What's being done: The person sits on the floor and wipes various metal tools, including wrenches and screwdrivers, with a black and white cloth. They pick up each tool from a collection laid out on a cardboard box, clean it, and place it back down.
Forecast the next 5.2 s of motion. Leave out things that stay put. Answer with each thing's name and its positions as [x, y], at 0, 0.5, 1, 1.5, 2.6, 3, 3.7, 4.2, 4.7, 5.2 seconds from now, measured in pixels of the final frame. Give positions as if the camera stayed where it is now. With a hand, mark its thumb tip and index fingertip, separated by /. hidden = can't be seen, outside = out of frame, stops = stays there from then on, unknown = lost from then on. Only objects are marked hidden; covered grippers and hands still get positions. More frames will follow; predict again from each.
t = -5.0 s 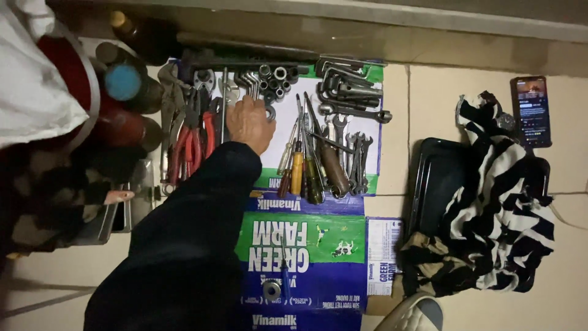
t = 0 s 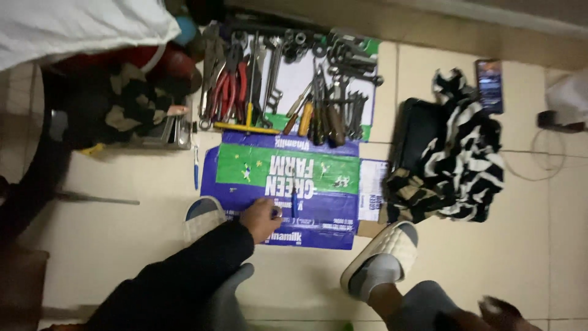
round metal bearing cup: [275, 212] [473, 196] [523, 293] [507, 239] [507, 261] [511, 269] [529, 296] [450, 262] outside [475, 250]
small black and white rag: hidden [577, 279] [533, 280] [500, 328] [497, 329] [501, 329] [488, 305] [484, 295] outside outside
left hand: [283, 220]/[276, 210] [446, 165]/[463, 204] [504, 271]/[519, 287] [477, 248]/[487, 231] [539, 326]/[493, 201] [535, 323]/[516, 236] outside/[536, 252] [487, 230]/[454, 253] outside/[577, 283] [480, 224]/[498, 222]

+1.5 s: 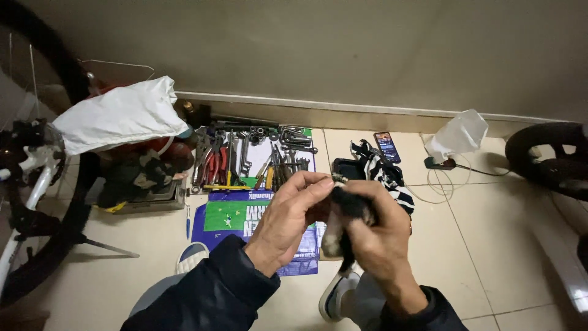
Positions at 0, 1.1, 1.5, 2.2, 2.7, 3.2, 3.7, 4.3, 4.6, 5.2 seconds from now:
round metal bearing cup: [337, 181] [329, 183] [336, 189] [335, 191] [326, 204] [339, 196] [328, 190] [340, 190] [338, 183] hidden
small black and white rag: [344, 221] [352, 230] [348, 225] [355, 228] [340, 213] [369, 259] [345, 225] [367, 250] [357, 238] [345, 221]
left hand: [323, 185]/[333, 183] [344, 204]/[321, 163] [342, 203]/[341, 180] [334, 192]/[342, 179] [328, 178]/[333, 204] [342, 203]/[345, 180] [317, 172]/[339, 180] [345, 201]/[344, 177] [340, 192]/[337, 176] [336, 198]/[338, 185]
right hand: [346, 217]/[345, 194] [352, 205]/[346, 196] [359, 206]/[346, 195] [365, 215]/[354, 202] [350, 210]/[333, 201] [372, 213]/[362, 198] [355, 211]/[345, 191] [380, 208]/[370, 190] [369, 204]/[366, 189] [354, 202]/[349, 189]

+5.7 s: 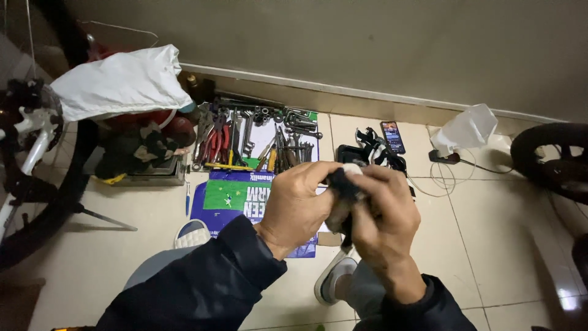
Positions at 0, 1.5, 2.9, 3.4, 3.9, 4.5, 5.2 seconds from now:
small black and white rag: [343, 200] [341, 202] [346, 226] [350, 218] [354, 214] [343, 198] [353, 224]
right hand: [360, 195]/[348, 177] [352, 191]/[344, 178] [358, 174]/[349, 177] [359, 182]/[348, 185] [362, 183]/[352, 178] [357, 193]/[344, 180] [359, 181]/[350, 178]

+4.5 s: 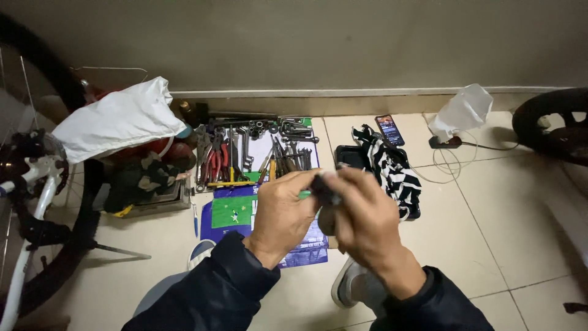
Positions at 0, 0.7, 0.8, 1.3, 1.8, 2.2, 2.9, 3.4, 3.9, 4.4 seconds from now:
small black and white rag: [326, 200] [341, 224] [327, 205] [329, 206] [323, 196] [333, 205] [323, 197] [328, 195] [337, 206] [337, 217]
left hand: [329, 187]/[330, 178] [329, 190]/[330, 175] [328, 189]/[331, 174] [328, 190]/[326, 174] [332, 189]/[328, 178] [326, 182]/[326, 172] [326, 185]/[321, 178] [311, 163]/[320, 160] [310, 165]/[321, 162] [308, 168]/[315, 176]
right hand: [340, 194]/[325, 183] [342, 181]/[333, 180] [340, 194]/[324, 176] [344, 191]/[329, 177] [338, 192]/[319, 179] [343, 184]/[330, 172] [340, 191]/[319, 173] [341, 189]/[327, 174] [347, 187]/[333, 170] [339, 179]/[329, 177]

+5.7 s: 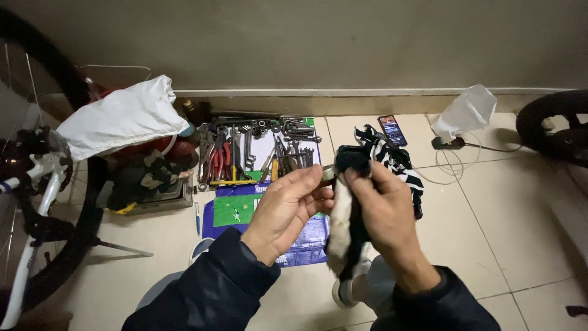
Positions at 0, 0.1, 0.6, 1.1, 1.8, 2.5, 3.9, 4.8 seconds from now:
round metal bearing cup: [327, 174] [326, 174] [322, 175] [318, 176] [318, 179] hidden [313, 174] [326, 163]
small black and white rag: [347, 216] [333, 202] [334, 200] [336, 210] [349, 203] [337, 220] [328, 202] [335, 237]
left hand: [314, 169]/[324, 171] [313, 167]/[320, 171] [316, 164]/[316, 174] [308, 160]/[324, 165] [306, 158]/[329, 170] [330, 172]/[326, 177] [309, 157]/[309, 171] [316, 164]/[326, 152]
right hand: [349, 176]/[343, 171] [342, 187]/[333, 173] [341, 188]/[333, 174] [334, 182]/[330, 177] [352, 179]/[346, 173] [347, 201]/[325, 188] [340, 196]/[327, 180] [334, 186]/[334, 175]

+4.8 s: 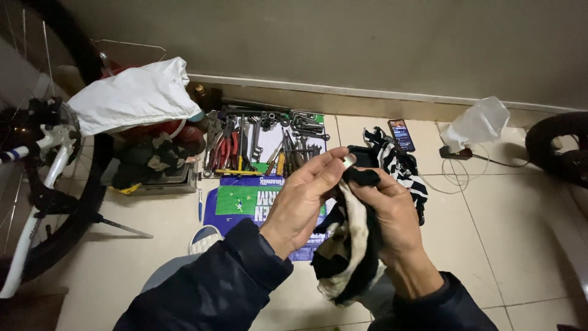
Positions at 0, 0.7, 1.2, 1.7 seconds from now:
round metal bearing cup: [348, 161] [344, 162] [338, 172] [340, 175]
small black and white rag: [350, 237] [354, 231] [360, 190] [359, 194]
left hand: [340, 161]/[348, 149] [334, 156]/[344, 151] [322, 154]/[341, 163] [326, 155]/[344, 168]
right hand: [352, 185]/[353, 174] [355, 186]/[357, 170] [377, 186]/[362, 161] [375, 189]/[359, 168]

